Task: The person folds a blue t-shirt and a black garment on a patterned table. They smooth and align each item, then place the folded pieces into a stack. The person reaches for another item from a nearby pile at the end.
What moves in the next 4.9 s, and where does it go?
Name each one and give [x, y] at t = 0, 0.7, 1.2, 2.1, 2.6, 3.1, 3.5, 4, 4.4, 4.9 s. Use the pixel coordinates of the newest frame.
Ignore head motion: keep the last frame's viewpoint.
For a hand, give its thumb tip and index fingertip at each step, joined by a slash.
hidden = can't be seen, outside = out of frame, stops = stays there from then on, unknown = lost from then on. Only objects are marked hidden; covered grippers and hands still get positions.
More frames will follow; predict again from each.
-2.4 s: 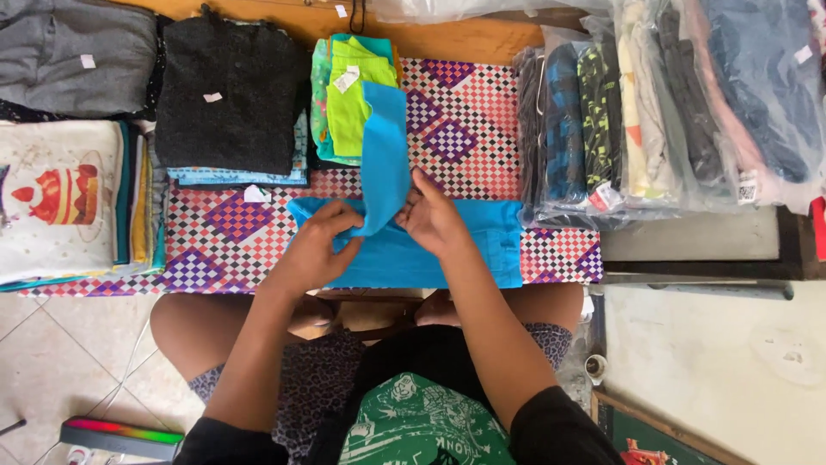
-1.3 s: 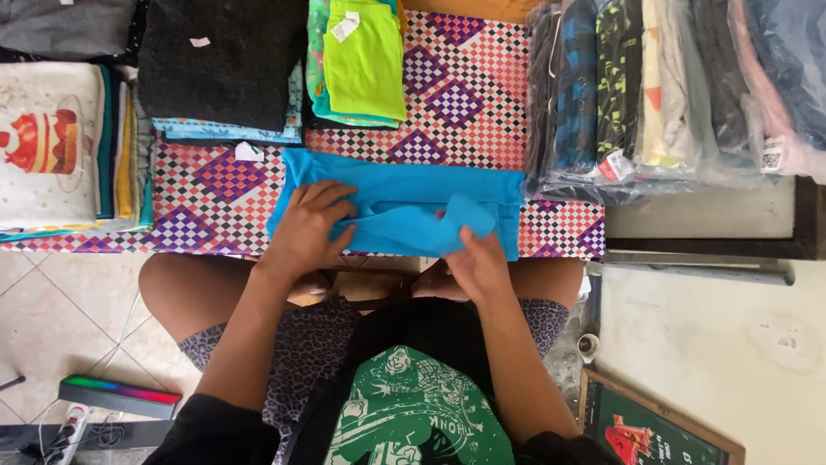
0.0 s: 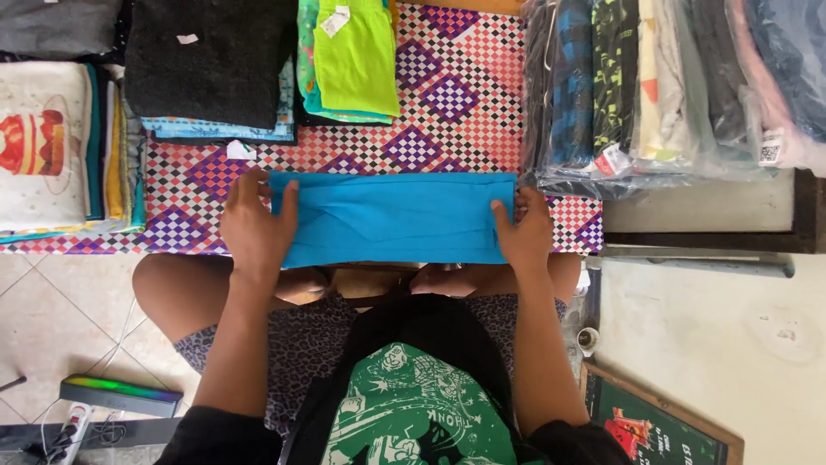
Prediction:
blue t-shirt: [394, 218] [393, 218] [396, 217] [388, 213] [389, 214] [389, 214] [392, 213] [395, 209] [388, 208] [340, 195]
left hand: [294, 182]/[271, 179] [267, 171]/[267, 177] [279, 166]/[268, 141] [344, 201]/[322, 196] [327, 198]/[321, 190] [407, 230]/[402, 184] [350, 199]/[330, 160] [473, 246]/[478, 206] [481, 197]/[471, 178] [316, 189]/[315, 171]
right hand: [495, 202]/[521, 191] [504, 198]/[510, 204] [492, 193]/[512, 160] [489, 188]/[498, 171] [503, 182]/[506, 166] [419, 212]/[432, 174] [453, 206]/[474, 172] [495, 199]/[528, 195] [470, 195]/[484, 179] [365, 226]/[362, 175]

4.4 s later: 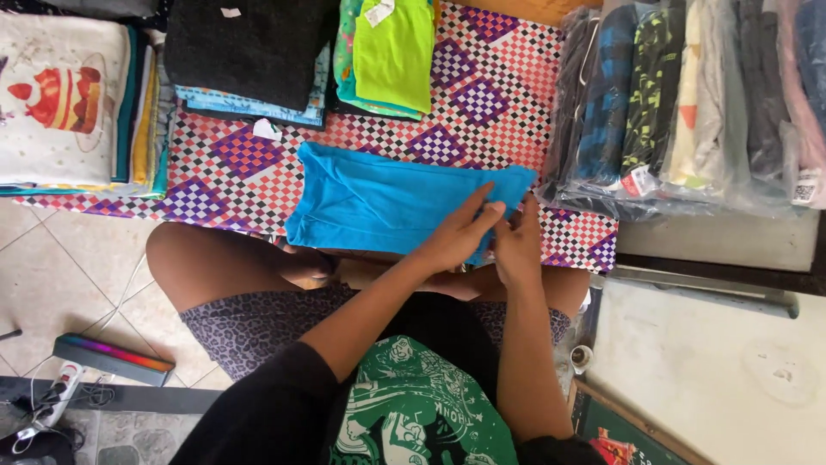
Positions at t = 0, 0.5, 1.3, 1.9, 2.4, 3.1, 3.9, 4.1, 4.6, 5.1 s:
blue t-shirt: [408, 204] [363, 186] [357, 194] [361, 198] [478, 158] [456, 179] [455, 181] [453, 192] stops
left hand: [505, 204]/[494, 184] [340, 177]/[340, 159] [360, 201]/[354, 162] [375, 219]/[358, 197] [423, 121]/[455, 105] [409, 209]/[407, 205] [401, 198]/[398, 206] [400, 213]/[393, 216] [407, 164]/[401, 177] [412, 131]/[408, 139]
right hand: [491, 200]/[506, 186] [386, 219]/[389, 169] [364, 190]/[373, 153] [403, 208]/[422, 213] [430, 232]/[439, 233] [483, 206]/[484, 208] [510, 205]/[502, 209] [495, 214]/[493, 221] [511, 184]/[501, 190] [508, 155]/[505, 159]

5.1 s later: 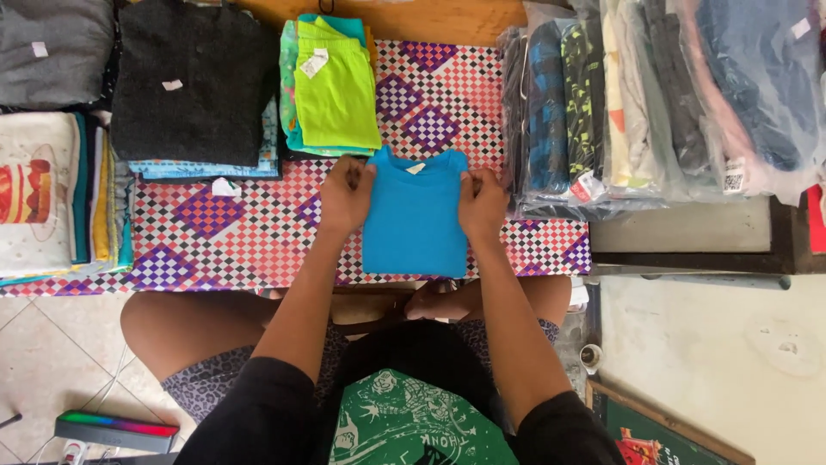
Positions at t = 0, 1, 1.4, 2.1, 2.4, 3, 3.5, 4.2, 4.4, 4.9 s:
blue t-shirt: [416, 216] [417, 211] [420, 209] [425, 203] [426, 189] [430, 223] [270, 93] [206, 81] [201, 78] [203, 66]
left hand: [368, 164]/[366, 172] [411, 207]/[413, 170] [414, 194]/[406, 156] [420, 206]/[412, 170] [425, 200]/[413, 163] [416, 243]/[396, 221] [190, 124]/[143, 17] [135, 101]/[133, 105] [125, 107]/[85, 89] [229, 211]/[175, 161]
right hand: [466, 172]/[465, 177] [413, 205]/[425, 174] [430, 189]/[450, 158] [427, 206]/[442, 173] [430, 193]/[445, 163] [417, 245]/[441, 213] [271, 132]/[311, 62] [225, 101]/[225, 67] [235, 112]/[234, 80] [235, 178]/[237, 143]

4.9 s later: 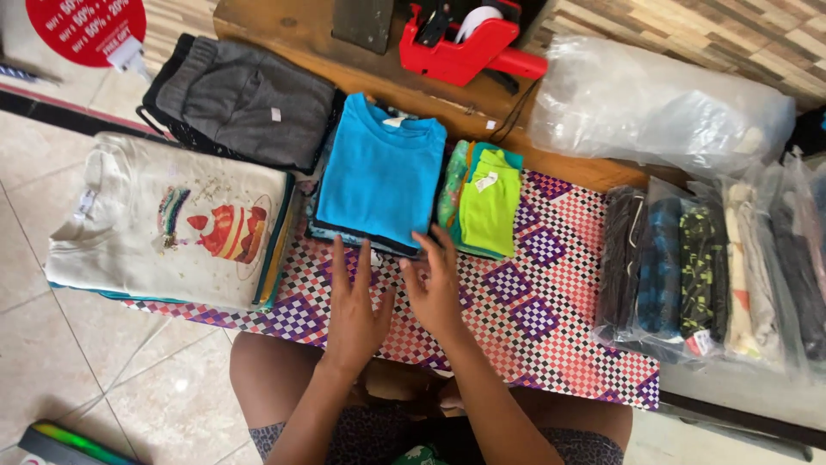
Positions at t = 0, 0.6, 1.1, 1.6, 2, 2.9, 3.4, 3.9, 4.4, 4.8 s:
black shorts: hidden outside outside outside outside outside outside outside [637, 373] [572, 352]
left hand: [389, 289]/[370, 240] [631, 380]/[635, 362] outside outside outside outside outside outside [582, 317]/[592, 298] [486, 305]/[484, 289]
right hand: [402, 261]/[413, 233] [641, 369]/[625, 351] outside outside outside outside outside outside [672, 358]/[684, 355] [647, 343]/[676, 340]

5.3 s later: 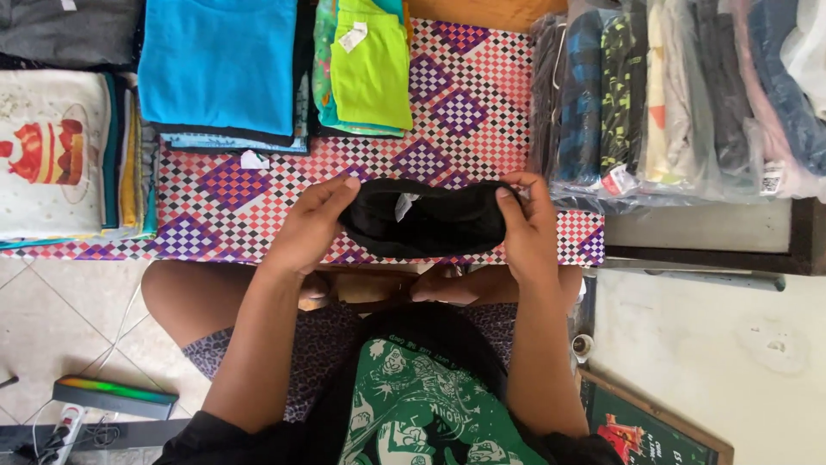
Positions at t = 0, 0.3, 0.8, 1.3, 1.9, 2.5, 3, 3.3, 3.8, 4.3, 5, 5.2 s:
black shorts: [423, 220] [426, 208] [415, 186] [411, 193] [411, 209] [430, 219] [432, 212] [416, 234] [411, 250] [393, 248] [417, 206] [416, 211]
left hand: [347, 181]/[370, 197] [341, 185]/[341, 154] [336, 233]/[332, 215] [340, 264]/[355, 238] [342, 243]/[357, 220] [380, 210]/[375, 193] [398, 237]/[414, 207] [408, 244]/[403, 222] [414, 232]/[402, 202] [403, 221]/[387, 191] [342, 256]/[344, 237] [351, 252]/[332, 235]
right hand: [504, 190]/[503, 177] [523, 185]/[531, 178] [496, 249]/[500, 229] [482, 260]/[470, 240] [495, 249]/[493, 232] [474, 197]/[490, 181] [444, 222]/[440, 204] [434, 244]/[415, 230] [408, 262]/[441, 227] [397, 272]/[411, 262] [465, 257]/[460, 242] [454, 257]/[467, 235]

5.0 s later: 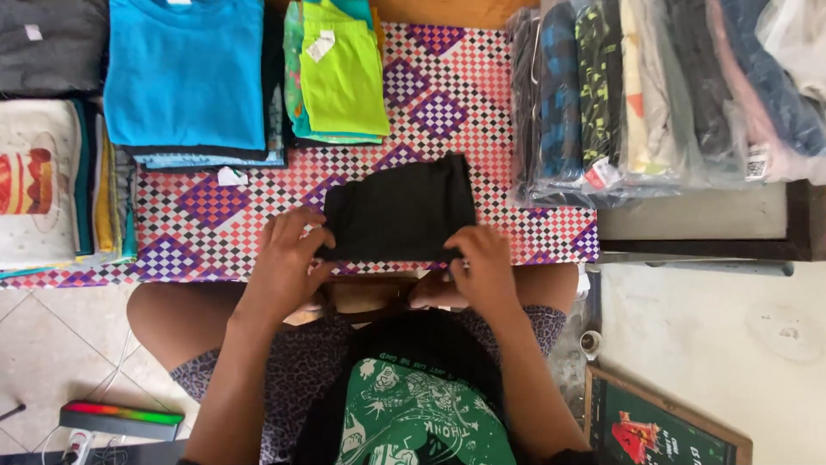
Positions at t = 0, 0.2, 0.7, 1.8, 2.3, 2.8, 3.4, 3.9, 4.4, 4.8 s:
black shorts: [398, 213] [398, 219] [395, 225] [401, 225] [398, 225] [399, 224] [399, 257] [392, 233] [399, 208] [403, 196]
left hand: [329, 268]/[328, 248] [337, 263]/[317, 247] [325, 259]/[307, 235] [343, 268]/[320, 254] [339, 263]/[322, 251] [343, 273]/[330, 234] [301, 230]/[308, 237] [325, 201]/[314, 201] [309, 193]/[307, 175] [311, 243]/[326, 233]
right hand: [456, 261]/[449, 246] [444, 262]/[456, 239] [466, 261]/[478, 236] [469, 258]/[474, 256] [453, 257]/[472, 238] [488, 243]/[502, 215] [500, 234]/[496, 233] [454, 198]/[475, 179] [493, 176]/[509, 148] [489, 244]/[486, 230]

